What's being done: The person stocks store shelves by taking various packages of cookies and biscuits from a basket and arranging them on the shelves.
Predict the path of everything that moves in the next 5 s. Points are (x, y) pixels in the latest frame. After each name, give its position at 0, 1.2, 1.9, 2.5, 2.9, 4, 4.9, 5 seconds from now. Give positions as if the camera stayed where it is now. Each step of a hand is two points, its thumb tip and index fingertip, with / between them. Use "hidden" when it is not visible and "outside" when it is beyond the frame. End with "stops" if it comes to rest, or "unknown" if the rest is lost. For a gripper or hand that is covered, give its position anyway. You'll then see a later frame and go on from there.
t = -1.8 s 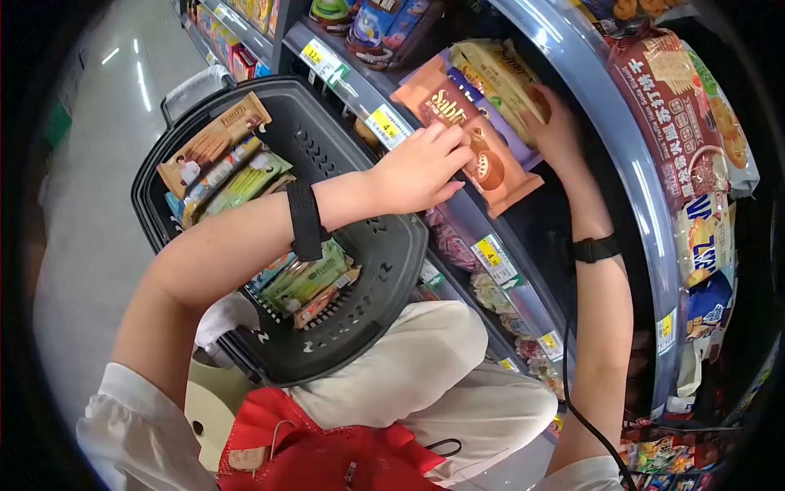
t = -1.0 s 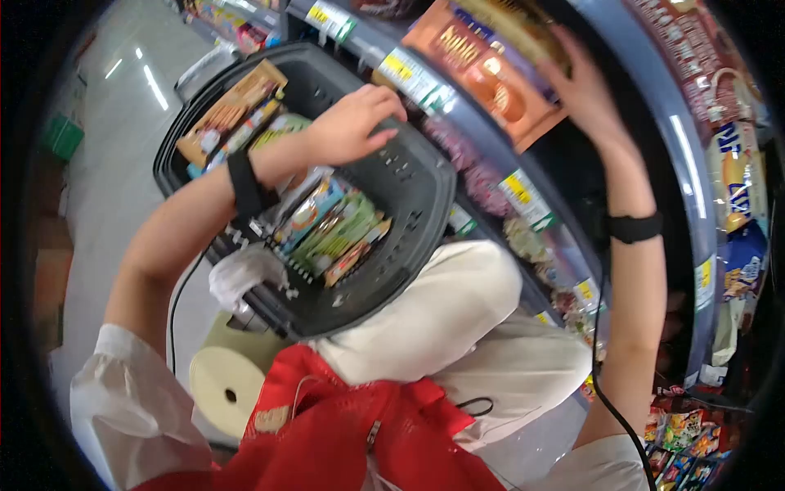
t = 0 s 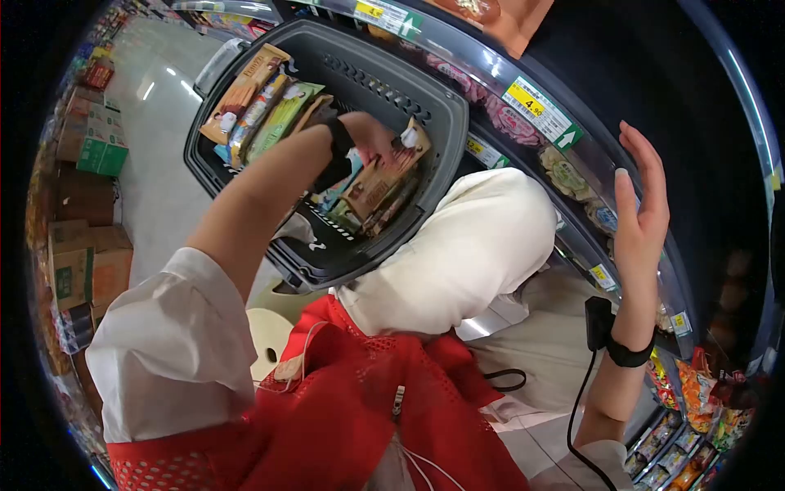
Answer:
tan Franzzi biscuit pack: (385, 172) (601, 168) (607, 219) (644, 200) (666, 238) (697, 256) (707, 270) (704, 263)
green Franzzi biscuit pack: (358, 182) (358, 182) (378, 194) (420, 145) (733, 360) (673, 117) (656, 56) (663, 66)
left hand: (397, 163)/(390, 163) (407, 51)/(431, 56) (400, 183)/(384, 178) (430, 151)/(441, 137) (684, 271)/(721, 237) (625, 86)/(651, 69) (628, 25)/(635, 11) (634, 30)/(641, 15)
right hand: (618, 172)/(627, 133) (688, 236)/(676, 218) (678, 260)/(661, 241) (673, 267)/(660, 247) (679, 298)/(673, 279) (701, 295)/(696, 280) (711, 306)/(705, 283) (709, 305)/(703, 285)

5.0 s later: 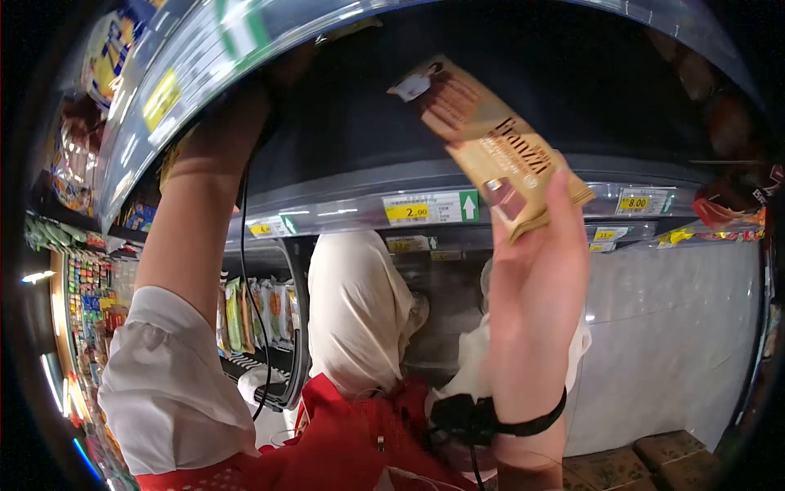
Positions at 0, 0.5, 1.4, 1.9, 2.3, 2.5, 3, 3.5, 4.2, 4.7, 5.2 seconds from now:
tan Franzzi biscuit pack: (488, 141) (507, 148) (344, 53) hidden hidden hidden hidden hidden (323, 39) stops
green Franzzi biscuit pack: (233, 314) (233, 314) (233, 314) (233, 314) (233, 314) (233, 314) (233, 314) (233, 314) (233, 314) (235, 313) (210, 295)
left hand: (315, 36)/(307, 19) (437, 133)/(486, 65) (330, 84)/(324, 57) (319, 45)/(313, 30) (323, 37)/(316, 22) (316, 33)/(310, 22) (324, 38)/(321, 28) (336, 96)/(340, 81) (222, 291)/(221, 286) (246, 310)/(229, 301) (223, 318)/(207, 293)
right hand: (573, 172)/(552, 152) (587, 164)/(564, 148) (441, 181)/(429, 154) (515, 127)/(494, 101) (542, 142)/(515, 113) (537, 145)/(516, 115) (539, 157)/(521, 128) (480, 148)/(469, 121) (366, 166)/(363, 148) (365, 177)/(365, 159) (322, 194)/(321, 181)

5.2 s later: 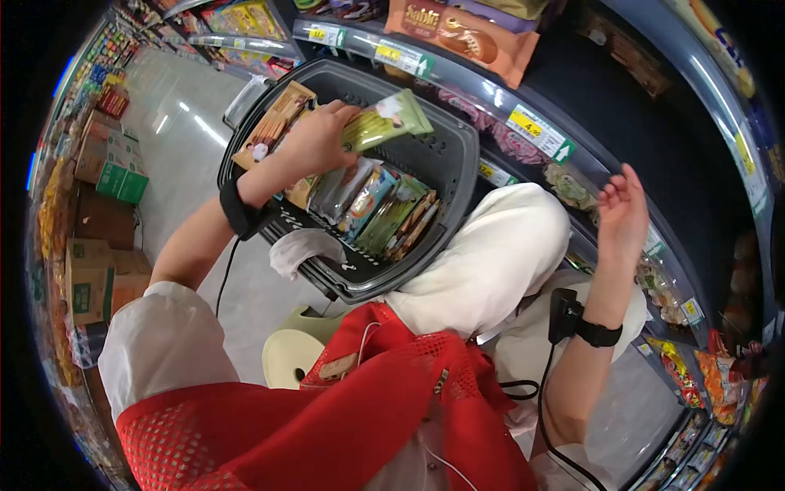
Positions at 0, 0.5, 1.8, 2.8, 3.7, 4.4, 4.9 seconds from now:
green Franzzi biscuit pack: (383, 122) (556, 127) (627, 63) (612, 60) (606, 40) (611, 43) (610, 58)
left hand: (354, 155)/(357, 113) (538, 176)/(512, 112) (248, 151)/(267, 140) (264, 151)/(272, 143) (301, 161)/(305, 153) (307, 167)/(311, 158) (302, 173)/(305, 163)
right hand: (633, 180)/(623, 164) (551, 214)/(547, 171) (665, 91)/(670, 89) (631, 73)/(645, 59) (621, 68)/(630, 46) (618, 60)/(626, 39) (620, 75)/(618, 51)

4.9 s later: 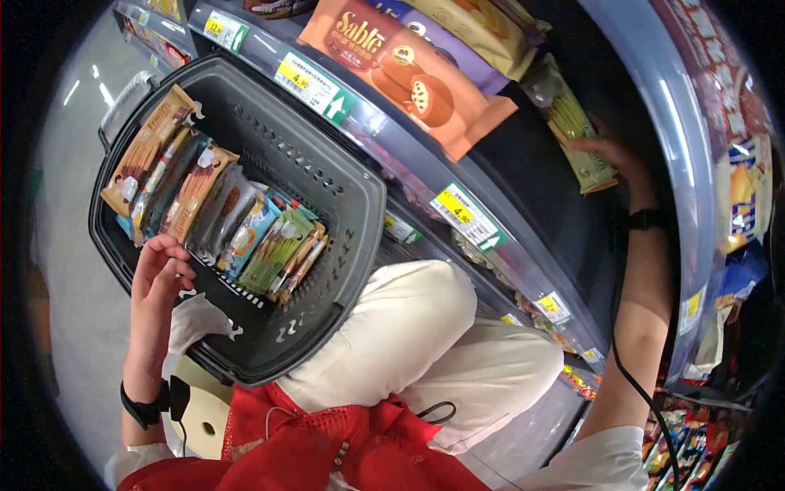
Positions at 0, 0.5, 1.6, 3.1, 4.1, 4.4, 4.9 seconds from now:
tan Franzzi biscuit pack: hidden (560, 160) (585, 222) (553, 184) (561, 192) (565, 202) (558, 188)
green Franzzi biscuit pack: (569, 123) (541, 193) (559, 236) (529, 205) (536, 212) stops
tan Franzzi biscuit pack: (148, 149) (148, 149) (148, 149) (187, 135) (592, 171) (567, 166) (579, 184)
left hand: (174, 261)/(176, 241) (194, 309)/(195, 286) (536, 234)/(580, 192) (143, 193)/(136, 137) (597, 151)/(595, 127) (553, 146)/(561, 141) (588, 203)/(567, 169)
right hand: (572, 142)/(575, 112) (557, 233)/(577, 171) (573, 262)/(600, 212) (554, 259)/(590, 204) (552, 253)/(588, 207) (553, 260)/(587, 216) (556, 242)/(604, 196)

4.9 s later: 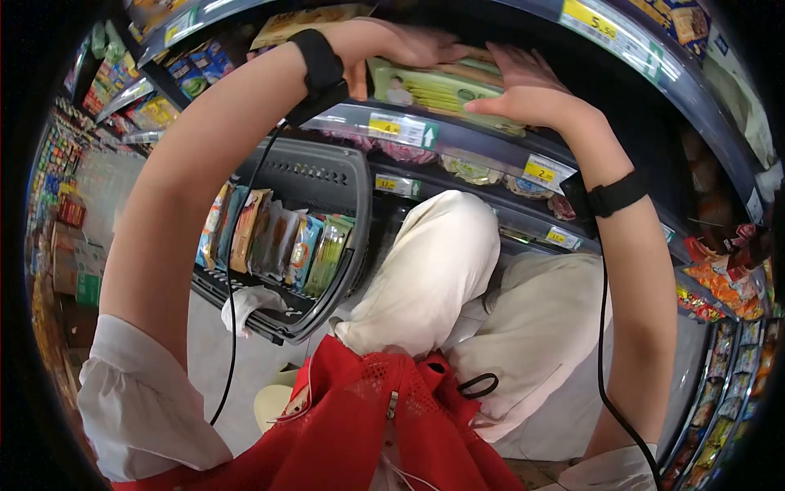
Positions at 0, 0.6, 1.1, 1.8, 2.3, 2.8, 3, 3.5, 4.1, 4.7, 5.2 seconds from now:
tan Franzzi biscuit pack: (447, 66) (436, 62) (445, 58) hidden hidden (445, 68) (441, 66) (430, 62) (433, 52) (432, 53) (427, 55)
green Franzzi biscuit pack: (442, 93) (439, 90) (445, 90) (463, 76) (440, 93) (441, 93) (446, 96) (439, 95) (438, 89) (438, 89) (431, 91)
tan Franzzi biscuit pack: (248, 230) (248, 230) (240, 229) (348, 116) (494, 32) (485, 49) hidden hidden hidden hidden hidden
green Franzzi biscuit pack: (329, 255) (329, 255) (329, 255) (329, 255) (329, 255) (329, 255) (329, 255) (329, 255) (329, 255) (330, 265) (288, 220)
left hand: (470, 56)/(457, 52) (268, 187)/(273, 179) (245, 223)/(251, 218) (280, 99)/(303, 56) (442, 9)/outside (452, 41)/(452, 39) (464, 45)/(473, 41) (318, 58)/(336, 47) (314, 225)/(303, 226) (336, 248)/(346, 228) (276, 224)/(290, 207)
right hand: (478, 104)/(495, 44) (476, 103)/(483, 47) (479, 101)/(482, 47) (473, 103)/(483, 51) (470, 110)/(487, 60) (471, 111)/(488, 57) (469, 107)/(484, 45) (464, 106)/(481, 44) (457, 100)/(471, 41) stops

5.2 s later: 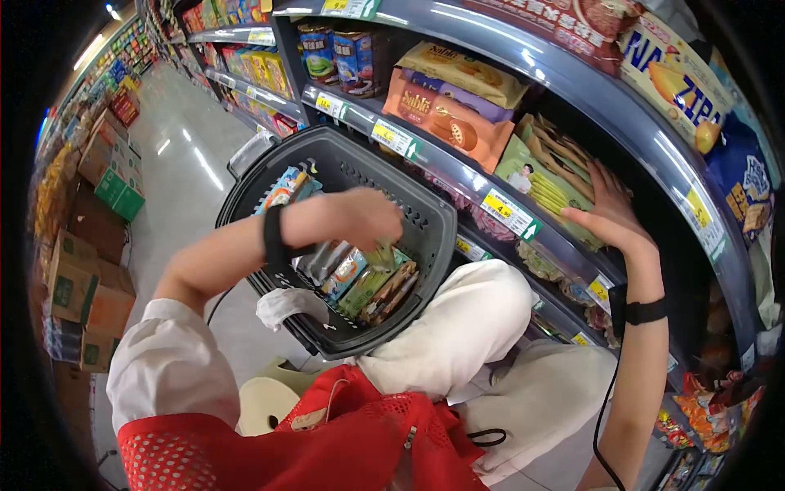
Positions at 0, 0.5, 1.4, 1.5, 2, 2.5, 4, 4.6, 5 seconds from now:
green Franzzi biscuit pack: (378, 249) (554, 197) (591, 128) (601, 137) (597, 157) hidden hidden hidden hidden
tan Franzzi biscuit pack: (389, 290) (389, 290) hidden hidden hidden hidden (394, 284) (387, 245) (532, 213)
left hand: (367, 249)/(386, 239) (456, 149)/(484, 141) (541, 95)/(542, 76) (560, 106)/(560, 87) (565, 115)/(569, 110) (567, 136)/(572, 135) (390, 277)/(394, 277) (395, 230)/(394, 225) (514, 208)/(527, 190)
right hand: (567, 213)/(596, 162) (570, 209)/(594, 160) (567, 211)/(596, 163) (567, 212)/(596, 163) (568, 212)/(598, 164) (567, 205)/(598, 148) (568, 198)/(583, 148) (562, 202)/(584, 147) (572, 189)/(589, 152)

